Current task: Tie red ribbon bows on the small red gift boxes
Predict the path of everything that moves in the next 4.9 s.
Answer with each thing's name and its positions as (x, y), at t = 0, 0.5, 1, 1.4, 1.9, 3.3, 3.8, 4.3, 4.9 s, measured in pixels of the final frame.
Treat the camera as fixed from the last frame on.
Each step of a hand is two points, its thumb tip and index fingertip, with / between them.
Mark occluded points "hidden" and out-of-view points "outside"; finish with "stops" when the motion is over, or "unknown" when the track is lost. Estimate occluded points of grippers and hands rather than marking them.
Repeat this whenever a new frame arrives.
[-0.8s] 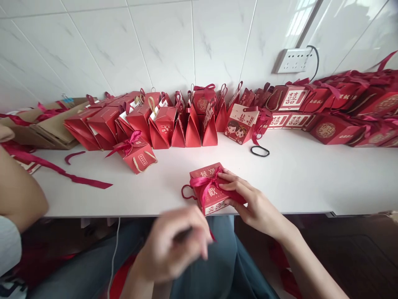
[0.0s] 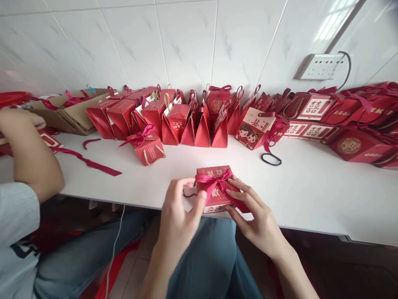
left hand: (198, 186)/(196, 178) (221, 228)/(229, 231) (209, 187)/(217, 185) (219, 191)/(225, 185) (218, 188)/(223, 178) (205, 176)/(199, 184) (207, 178)/(202, 183) (203, 178)/(207, 176) (218, 182)/(216, 174)
right hand: (228, 205)/(224, 192) (228, 204)/(221, 193) (228, 207)/(221, 191) (240, 210)/(226, 203) (250, 229)/(234, 219) (227, 176)/(237, 193) (230, 181)/(234, 182) (211, 211)/(202, 211) (212, 214)/(206, 218)

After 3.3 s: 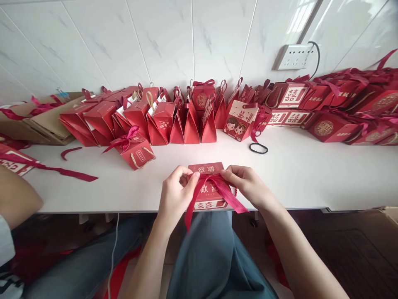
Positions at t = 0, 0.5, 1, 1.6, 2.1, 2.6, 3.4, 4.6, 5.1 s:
red gift box with gold characters and ribbon bow: (208, 186) (210, 185) (209, 181) (211, 180) (212, 183) (211, 184) (206, 184) (204, 187) (190, 175)
left hand: (198, 172)/(192, 181) (200, 174)/(195, 179) (195, 174)/(199, 171) (211, 177)/(209, 169) (209, 177)/(206, 178) (207, 176)/(205, 168) (190, 174)/(186, 188) (190, 175)/(189, 184) (195, 198)/(209, 193)
right hand: (219, 170)/(230, 184) (222, 174)/(227, 174) (206, 205)/(197, 207) (208, 209)/(202, 213) (226, 217)/(222, 225) (221, 166)/(231, 178) (219, 165)/(225, 178) (209, 204)/(217, 163) (192, 198)/(225, 151)

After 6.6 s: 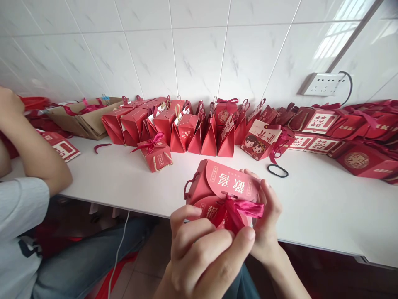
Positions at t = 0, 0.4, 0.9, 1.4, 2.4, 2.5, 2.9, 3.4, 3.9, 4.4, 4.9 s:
red gift box with gold characters and ribbon bow: (224, 198) (224, 198) (231, 203) (238, 211) (251, 213) (252, 213) (252, 213) (251, 212) (241, 210) (237, 209) (236, 209)
left hand: (223, 225)/(246, 232) (223, 224)/(249, 231) (200, 188)/(204, 187) (220, 196)/(207, 209) (249, 198)/(251, 205) (247, 198)/(251, 206) (245, 199)/(248, 205) (240, 197)/(245, 205) (228, 190)/(227, 196) (229, 191)/(214, 206) (223, 194)/(213, 209)
right hand: (226, 213)/(266, 180) (226, 214)/(266, 181) (237, 218)/(272, 184) (261, 240)/(254, 185) (256, 187)/(260, 206) (257, 187)/(257, 207) (258, 197)/(257, 210) (258, 189)/(262, 210) (261, 183)/(259, 205) (250, 191)/(268, 214) (247, 195)/(261, 212)

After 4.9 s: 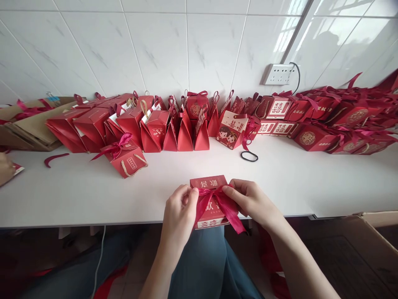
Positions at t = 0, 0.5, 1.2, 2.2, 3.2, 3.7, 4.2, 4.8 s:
red gift box with gold characters and ribbon bow: (210, 201) (211, 201) (213, 201) (223, 192) (213, 193) (237, 198) (267, 202) outside
left hand: (197, 189)/(188, 206) (193, 191)/(187, 207) (199, 186)/(192, 201) (236, 220)/(248, 223) (231, 237)/(252, 248) (255, 243)/(281, 259) (200, 184)/(202, 184) (287, 203)/(285, 193)
right hand: (219, 185)/(233, 199) (228, 184)/(235, 198) (220, 224)/(225, 172) (224, 208)/(261, 170) (216, 210)/(277, 168) (237, 214)/(305, 176) (261, 223)/(338, 179) unknown

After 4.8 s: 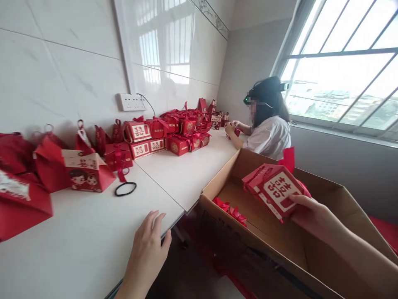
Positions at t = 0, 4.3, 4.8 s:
right hand: (284, 191)/(280, 187) (159, 151)/(160, 148) (174, 151)/(180, 147)

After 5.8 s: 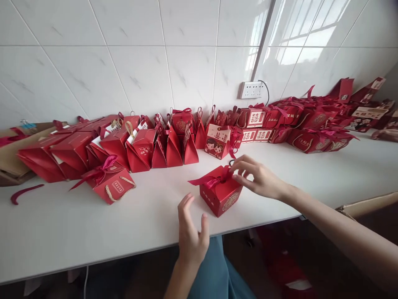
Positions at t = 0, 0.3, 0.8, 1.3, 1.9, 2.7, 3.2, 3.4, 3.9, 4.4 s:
red gift box with round gold emblem and ribbon: (221, 192) (220, 193) (195, 207) (191, 201) (201, 208) (194, 215) (195, 221) (197, 236) (200, 216) (199, 217)
left hand: (201, 212)/(195, 196) (201, 209)/(191, 189) (181, 224)/(156, 205) (189, 208)/(172, 188) (207, 228)/(196, 198) (164, 219)/(166, 212) (163, 244)/(169, 241) (145, 226)/(149, 226) (104, 215)/(105, 216) (96, 218)/(97, 216)
right hand: (235, 176)/(232, 176) (229, 165)/(221, 168) (234, 225)/(232, 233) (202, 218)/(212, 236) (219, 222)/(217, 244) (220, 209)/(228, 225) (223, 210)/(232, 231) (239, 189)/(248, 204) (279, 170)/(284, 179) (285, 177)/(292, 188)

